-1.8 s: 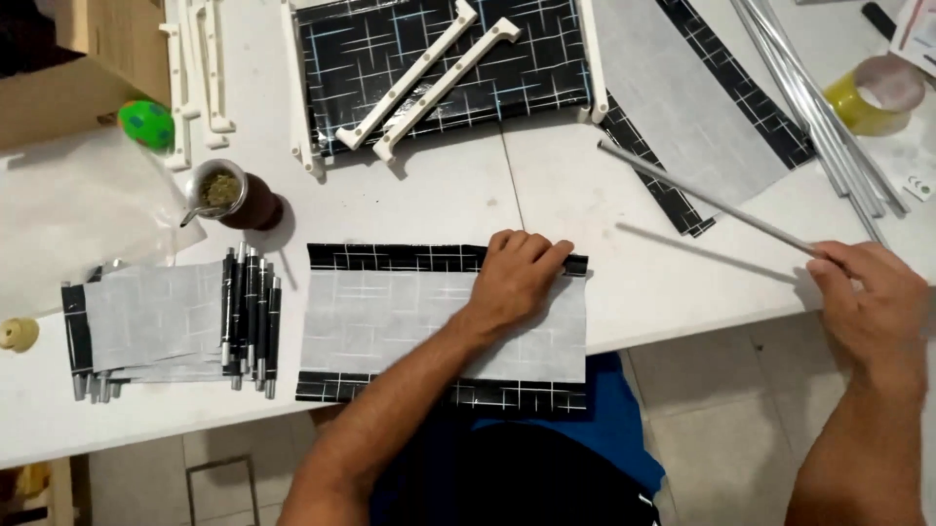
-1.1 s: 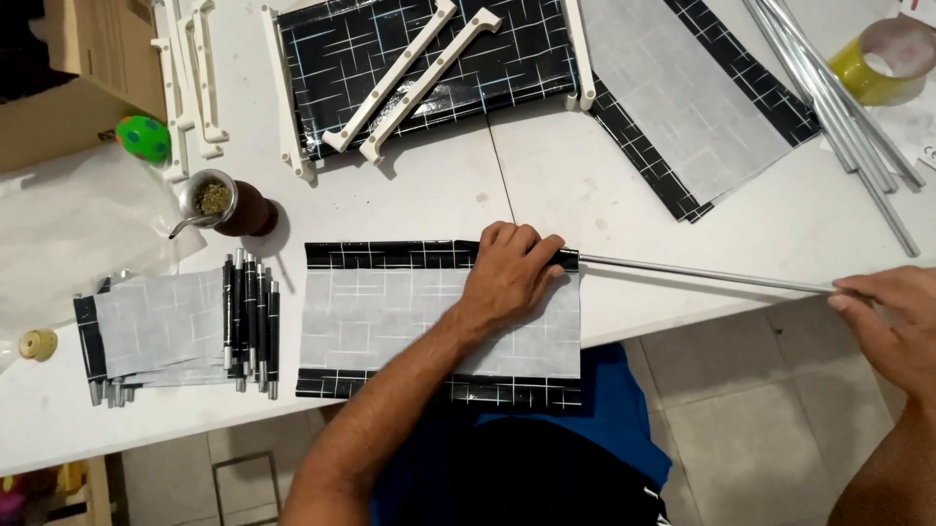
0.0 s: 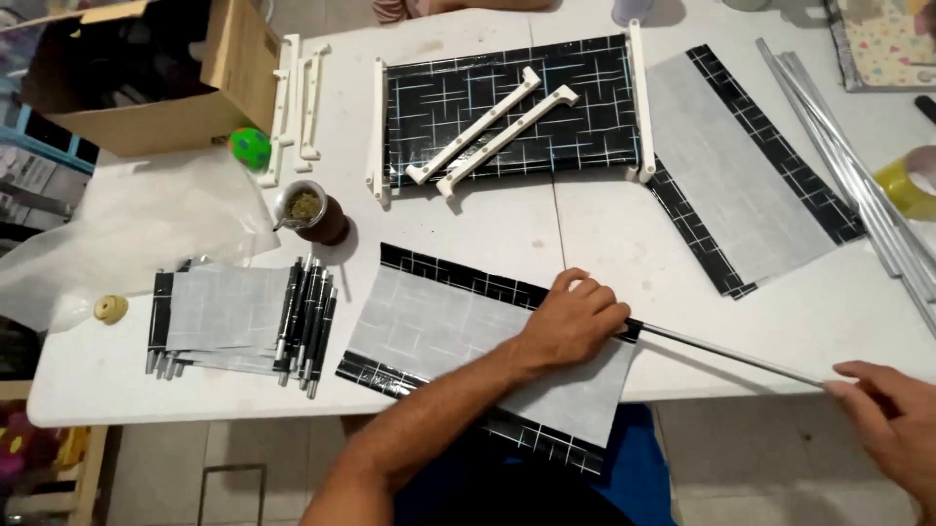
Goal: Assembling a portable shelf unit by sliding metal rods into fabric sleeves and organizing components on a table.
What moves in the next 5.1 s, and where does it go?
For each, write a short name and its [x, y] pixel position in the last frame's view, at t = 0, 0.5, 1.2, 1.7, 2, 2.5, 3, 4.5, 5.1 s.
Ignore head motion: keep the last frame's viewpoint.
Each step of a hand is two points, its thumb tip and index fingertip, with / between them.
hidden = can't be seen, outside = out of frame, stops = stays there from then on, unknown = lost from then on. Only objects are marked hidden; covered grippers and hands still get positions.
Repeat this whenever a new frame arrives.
black and grey patterned fabric shelf panel: [487, 358] [506, 321] [494, 312] stops
silver metal rod: [705, 348] [617, 289] [507, 252] [511, 244] stops
silver metal rod: hidden hidden hidden hidden hidden [859, 183] [847, 207] [796, 410] [798, 409]
left hand: [623, 326]/[621, 317] [636, 292]/[638, 293] [607, 256]/[610, 256] [623, 256]/[622, 250] [611, 324]/[621, 305] [597, 411]/[608, 392] [614, 408]/[614, 382] [601, 383]/[605, 375] [623, 386]/[616, 385]
right hand: [832, 383]/[837, 369] [730, 329]/[749, 311] [638, 277]/[639, 231] [633, 281]/[652, 224] [815, 264]/[836, 242] [886, 263]/[898, 270] [882, 287]/[881, 255] [833, 418]/[846, 418] [792, 400]/[810, 416]

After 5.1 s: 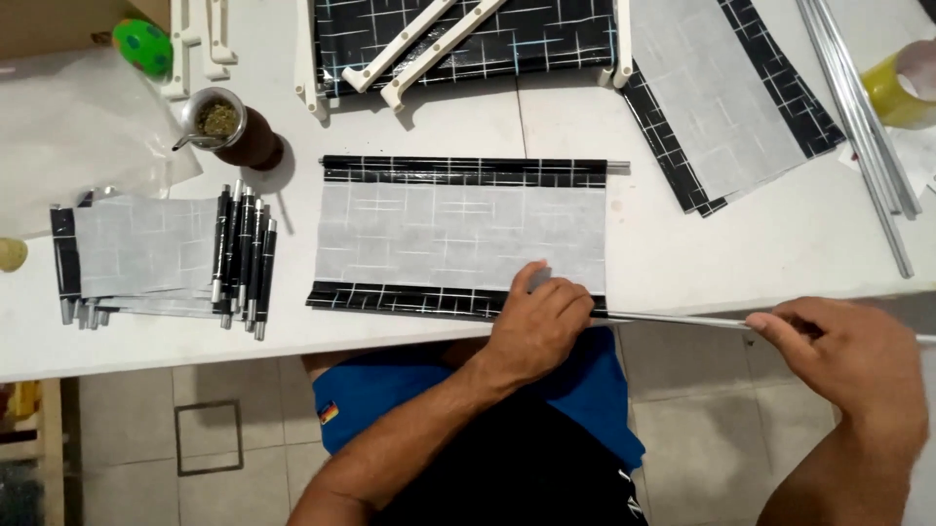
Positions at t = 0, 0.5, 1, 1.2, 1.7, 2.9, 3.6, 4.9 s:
black and grey patterned fabric shelf panel: [462, 238] [482, 242] [472, 241] [474, 236] [494, 219] [495, 227] [508, 220] [534, 236]
silver metal rod: [474, 164] [474, 164] [474, 164] [474, 164] [474, 164] [474, 164] [480, 150] [520, 217]
silver metal rod: [760, 324] [645, 310] [656, 286] [557, 288] [522, 275] [510, 288] [539, 285] [560, 258]
left hand: [593, 312]/[586, 311] [619, 301]/[604, 305] [619, 296]/[606, 290] [611, 281]/[606, 288] [644, 262]/[650, 251] [359, 307]/[338, 285] [380, 196]/[326, 146] [353, 285]/[349, 238]
right hand: [756, 317]/[770, 330] [661, 310]/[608, 321] [827, 239]/[787, 235] [706, 248]/[692, 242] [645, 288]/[646, 251] [649, 299]/[643, 266] [646, 297]/[644, 267] [775, 238]/[756, 235]

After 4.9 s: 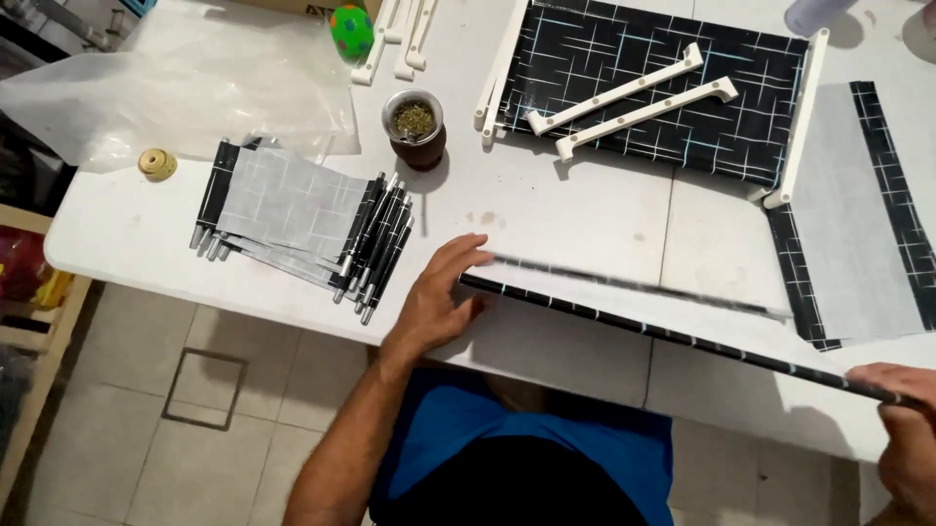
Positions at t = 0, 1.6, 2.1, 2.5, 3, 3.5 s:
black and grey patterned fabric shelf panel: [658, 310] hidden hidden hidden [588, 304] [589, 302]
silver metal rod: [636, 286] hidden hidden hidden [596, 390] [591, 391]
silver metal rod: [680, 339] hidden hidden hidden [617, 239] [620, 242]

